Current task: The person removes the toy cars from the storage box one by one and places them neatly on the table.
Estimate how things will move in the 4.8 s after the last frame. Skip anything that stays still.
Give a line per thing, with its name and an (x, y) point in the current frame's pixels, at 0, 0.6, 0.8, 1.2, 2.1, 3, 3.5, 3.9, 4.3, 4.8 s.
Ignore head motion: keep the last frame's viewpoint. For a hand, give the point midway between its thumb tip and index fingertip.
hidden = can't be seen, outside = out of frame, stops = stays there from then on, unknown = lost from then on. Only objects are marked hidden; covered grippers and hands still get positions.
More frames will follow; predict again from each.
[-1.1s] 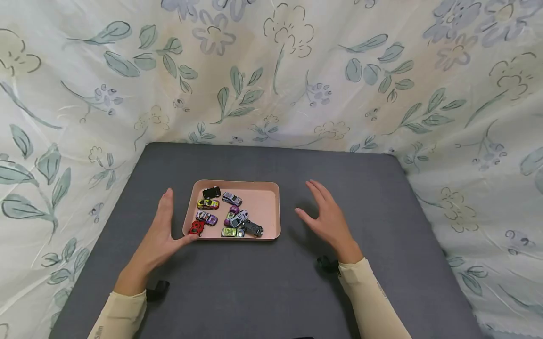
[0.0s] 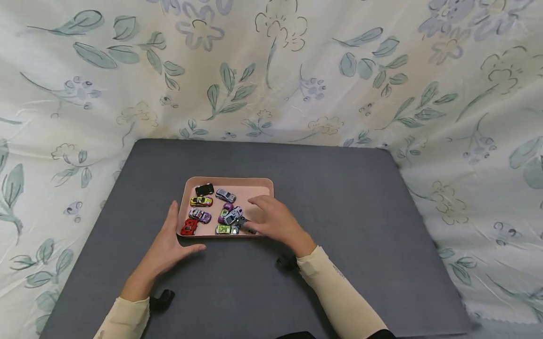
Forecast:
yellow-green toy car: (243, 223) (244, 221) (245, 221) (248, 216) (257, 205) (272, 194) (286, 191) (292, 192) (293, 195) (294, 198)
right hand: (248, 214) (241, 224) (241, 224) (242, 217) (260, 207) (272, 194) (288, 190) (298, 193) (301, 199) (303, 200)

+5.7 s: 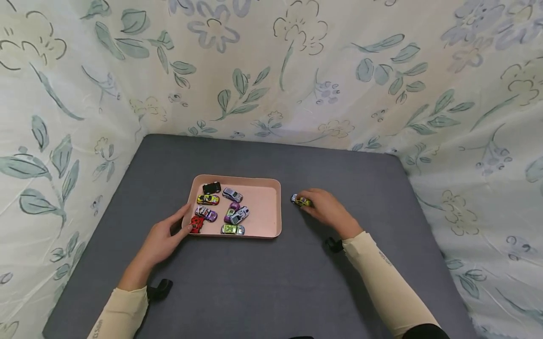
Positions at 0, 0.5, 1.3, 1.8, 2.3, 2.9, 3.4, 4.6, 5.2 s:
light blue toy sports car: (240, 215) (240, 215) (240, 215) (240, 215) (240, 215) (240, 215) (240, 215) (241, 227) (237, 222)
right hand: (301, 205) (300, 200) (298, 199) (301, 200) (301, 198) (299, 199) (293, 198) (251, 224) (247, 216)

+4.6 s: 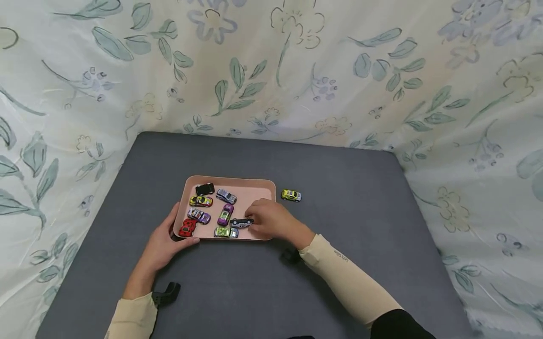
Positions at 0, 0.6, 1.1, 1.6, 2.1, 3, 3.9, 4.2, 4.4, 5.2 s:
light blue toy sports car: (241, 223) (239, 218) (242, 215) (244, 213) (261, 205) (289, 203) (289, 206) stops
right hand: (249, 222) (245, 214) (248, 218) (247, 214) (264, 206) (293, 204) (292, 207) (292, 207) (292, 208) (285, 205)

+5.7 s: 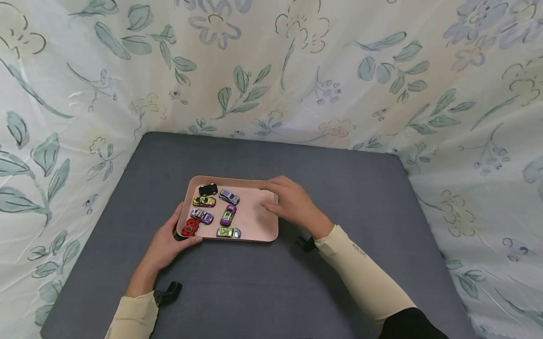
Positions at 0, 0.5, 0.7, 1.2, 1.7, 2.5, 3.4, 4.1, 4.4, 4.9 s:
purple toy car with green roof: (228, 216) (228, 216) (228, 216) (228, 216) (227, 216) (228, 214) (268, 195) (291, 214) (293, 222) (290, 227)
right hand: (261, 197) (237, 203) (233, 204) (227, 210) (227, 212) (231, 212) (274, 198) (297, 217) (298, 224) (296, 228)

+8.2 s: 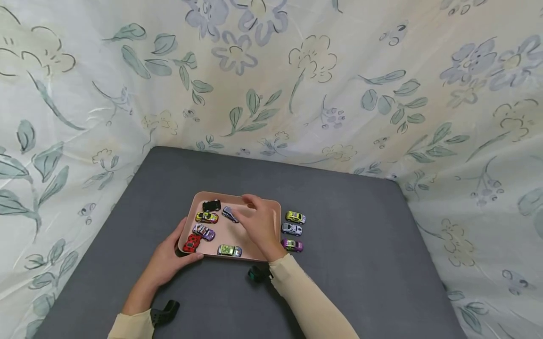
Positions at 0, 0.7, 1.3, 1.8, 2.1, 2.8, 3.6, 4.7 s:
silver-blue toy car: (230, 215) (231, 214) (231, 213) (232, 213) (234, 212) (247, 209) (276, 208) (309, 210)
right hand: (238, 204) (234, 214) (233, 215) (235, 215) (236, 214) (249, 210) (279, 209) (313, 211)

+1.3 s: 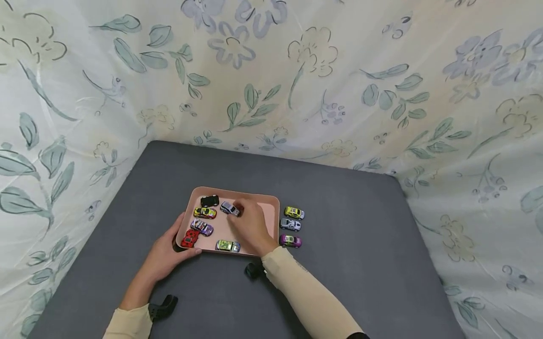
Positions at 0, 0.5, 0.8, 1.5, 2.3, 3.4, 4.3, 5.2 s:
silver-blue toy car: (230, 209) (231, 209) (232, 208) (245, 205) (274, 204) (308, 206) (319, 215) (320, 217)
right hand: (232, 211) (233, 211) (235, 210) (248, 206) (278, 205) (312, 207) (325, 216) (325, 218)

